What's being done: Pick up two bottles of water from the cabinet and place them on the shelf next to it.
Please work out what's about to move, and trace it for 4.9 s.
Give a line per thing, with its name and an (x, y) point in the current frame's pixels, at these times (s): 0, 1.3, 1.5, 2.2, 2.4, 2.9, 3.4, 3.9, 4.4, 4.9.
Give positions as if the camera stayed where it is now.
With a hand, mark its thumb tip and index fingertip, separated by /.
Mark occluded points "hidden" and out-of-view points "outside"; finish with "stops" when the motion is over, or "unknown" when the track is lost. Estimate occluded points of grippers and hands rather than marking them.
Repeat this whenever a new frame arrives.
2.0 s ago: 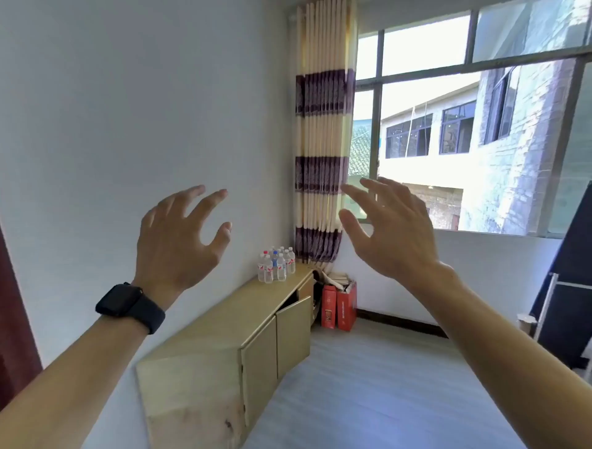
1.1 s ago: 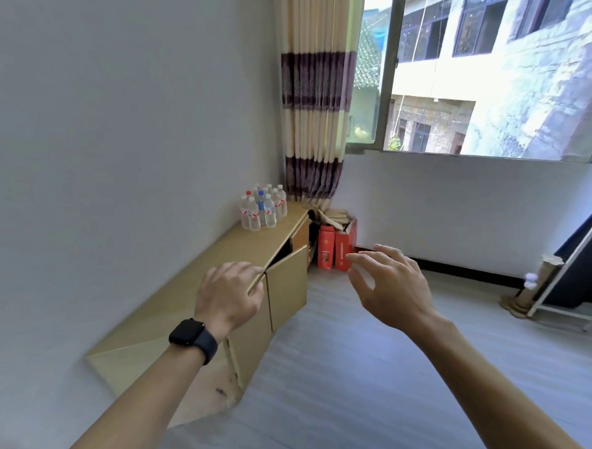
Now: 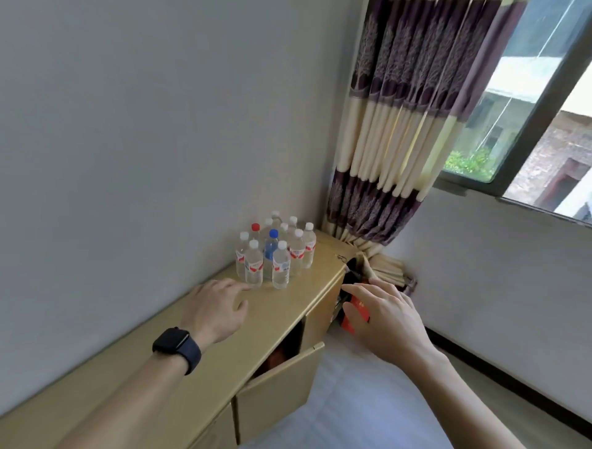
clear water bottle with white cap and red-white label: (281, 266) (281, 266) (282, 261) (355, 267) (418, 279) outside hidden hidden hidden hidden
clear water bottle with white cap and red-white label: (297, 253) (297, 253) (295, 255) (387, 267) (457, 290) outside hidden hidden hidden hidden
left hand: (248, 297)/(251, 282) (289, 246)/(281, 243) (288, 244)/(281, 243) (369, 242)/(362, 240) (442, 257)/(435, 249) outside unknown
right hand: (348, 302)/(341, 282) (291, 237)/(294, 236) (292, 237)/(298, 235) (400, 247)/(410, 250) (479, 269)/(492, 276) outside unknown

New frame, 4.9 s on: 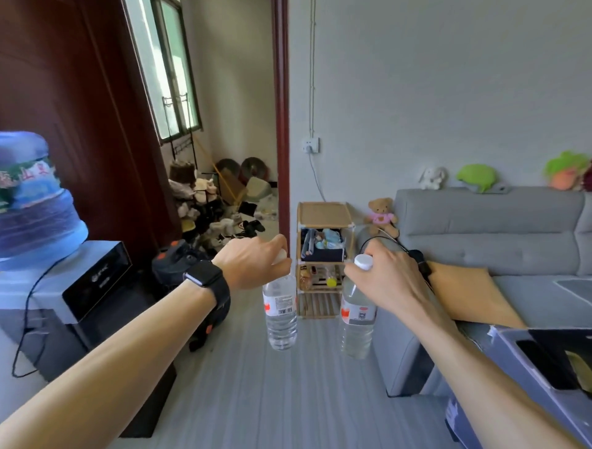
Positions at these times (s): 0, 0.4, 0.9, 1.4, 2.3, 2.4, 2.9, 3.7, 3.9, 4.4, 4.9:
clear water bottle with white cap and red-white label: (280, 306) (289, 229) (317, 204) (326, 199) (328, 184) stops
clear water bottle with white cap and red-white label: (358, 310) (343, 232) (360, 208) (363, 199) (342, 184) (340, 185) stops
left hand: (288, 256)/(277, 250) (298, 201)/(289, 199) (320, 184)/(314, 184) (328, 182)/(322, 180) (330, 173)/(325, 174) (331, 174)/(325, 175) (331, 178)/(329, 177) (333, 177)/(327, 177) (332, 177)/(326, 177) (334, 176)/(331, 175) (331, 177)/(332, 176)
right hand: (350, 262)/(370, 262) (344, 206)/(356, 207) (359, 188)/(367, 188) (360, 185)/(368, 184) (340, 173)/(346, 174) (339, 174)/(344, 175) (336, 174)/(342, 177) (338, 179)/(338, 179) stops

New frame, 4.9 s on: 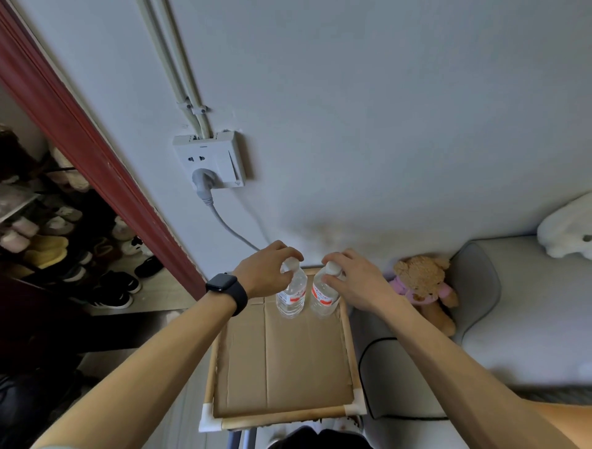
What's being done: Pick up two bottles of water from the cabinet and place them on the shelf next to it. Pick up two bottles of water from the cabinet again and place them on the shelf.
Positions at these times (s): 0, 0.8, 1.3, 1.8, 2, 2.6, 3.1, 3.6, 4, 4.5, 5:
clear water bottle with white cap and red-white label: (291, 293) (299, 293) (302, 284) (303, 283) (302, 282) (304, 286) (304, 286) hidden hidden hidden hidden
left hand: (297, 269)/(303, 257) (304, 268)/(312, 260) (314, 268)/(309, 239) (316, 287)/(308, 259) (314, 286)/(305, 257) (289, 336)/(276, 303) outside unknown
right hand: (323, 273)/(323, 259) (324, 271)/(326, 258) (326, 267)/(328, 251) (325, 287)/(329, 259) (325, 287)/(327, 259) (343, 320)/(349, 282) (240, 421)/(228, 411) unknown

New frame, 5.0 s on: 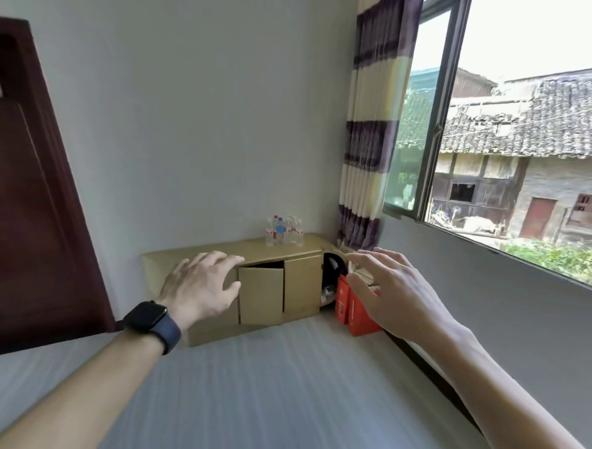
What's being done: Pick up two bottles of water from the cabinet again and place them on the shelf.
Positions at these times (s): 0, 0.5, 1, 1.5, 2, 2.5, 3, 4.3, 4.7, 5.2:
clear water bottle with white cap and red-white label: (270, 234) (270, 234) (270, 234) (270, 234) (270, 234) (270, 234) (270, 234) (284, 239) (320, 235) (329, 251)
clear water bottle with white cap and red-white label: (299, 232) (299, 232) (299, 232) (299, 232) (299, 232) (299, 232) (299, 233) (299, 248) (318, 248) (305, 266)
left hand: (240, 278)/(242, 253) (239, 219)/(240, 207) (249, 209)/(251, 203) (260, 198)/(260, 194) (264, 203)/(267, 201) (270, 215)/(270, 214) (272, 220)/(270, 220) (289, 224)/(289, 224) (316, 218)/(320, 218) (326, 223)/(332, 226)
right hand: (353, 274)/(347, 254) (301, 212)/(301, 208) (282, 203)/(282, 199) (285, 190)/(285, 189) (291, 192)/(292, 194) (295, 213)/(296, 211) (297, 218)/(300, 220) (303, 229)/(305, 231) (316, 226)/(317, 229) (308, 231)/(305, 237)

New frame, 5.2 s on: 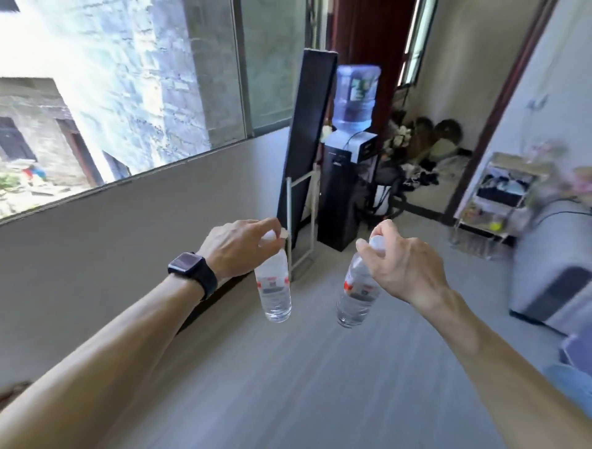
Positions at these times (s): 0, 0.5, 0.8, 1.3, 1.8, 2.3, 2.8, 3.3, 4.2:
clear water bottle with white cap and red-white label: (273, 280) (405, 214) (439, 192) (495, 174) (508, 154) (513, 145) (511, 137) (509, 142) (511, 146)
clear water bottle with white cap and red-white label: (362, 285) (469, 236) (510, 214) (568, 182) (567, 160) (571, 151) (564, 146) (545, 147) (523, 147)
left hand: (284, 234)/(275, 234) (428, 170)/(419, 171) (472, 156)/(464, 156) (525, 144)/(516, 142) (532, 126)/(524, 126) (532, 121)/(523, 121) (526, 118)/(520, 118) (523, 124)/(518, 124) (521, 131)/(522, 131)
right hand: (362, 239)/(380, 241) (479, 186)/(496, 193) (528, 171)/(542, 179) (584, 146)/outside (577, 128)/(587, 131) (578, 125)/(584, 126) (570, 125)/(576, 125) (549, 129)/(555, 129) (529, 128)/(532, 131)

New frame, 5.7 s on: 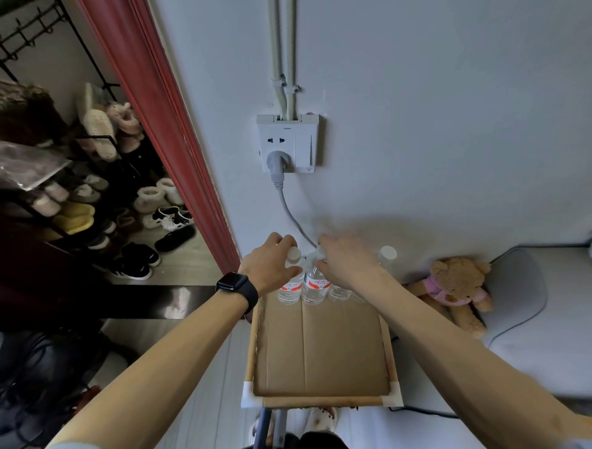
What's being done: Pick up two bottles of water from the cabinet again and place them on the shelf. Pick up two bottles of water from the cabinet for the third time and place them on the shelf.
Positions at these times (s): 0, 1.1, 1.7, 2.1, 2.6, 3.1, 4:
clear water bottle with white cap and red-white label: (291, 278) (279, 275) (279, 277) (276, 278) (273, 277) (283, 278) (296, 354)
clear water bottle with white cap and red-white label: (316, 278) (306, 275) (304, 280) (304, 276) (302, 277) (308, 277) (328, 360)
left hand: (300, 265)/(293, 247) (286, 274)/(280, 252) (288, 275)/(280, 253) (287, 274)/(279, 236) (283, 269)/(281, 242) (283, 272)/(270, 239) outside
right hand: (320, 254)/(324, 246) (306, 271)/(310, 248) (306, 274)/(311, 252) (306, 267)/(310, 243) (310, 266)/(310, 245) (308, 266)/(307, 246) outside

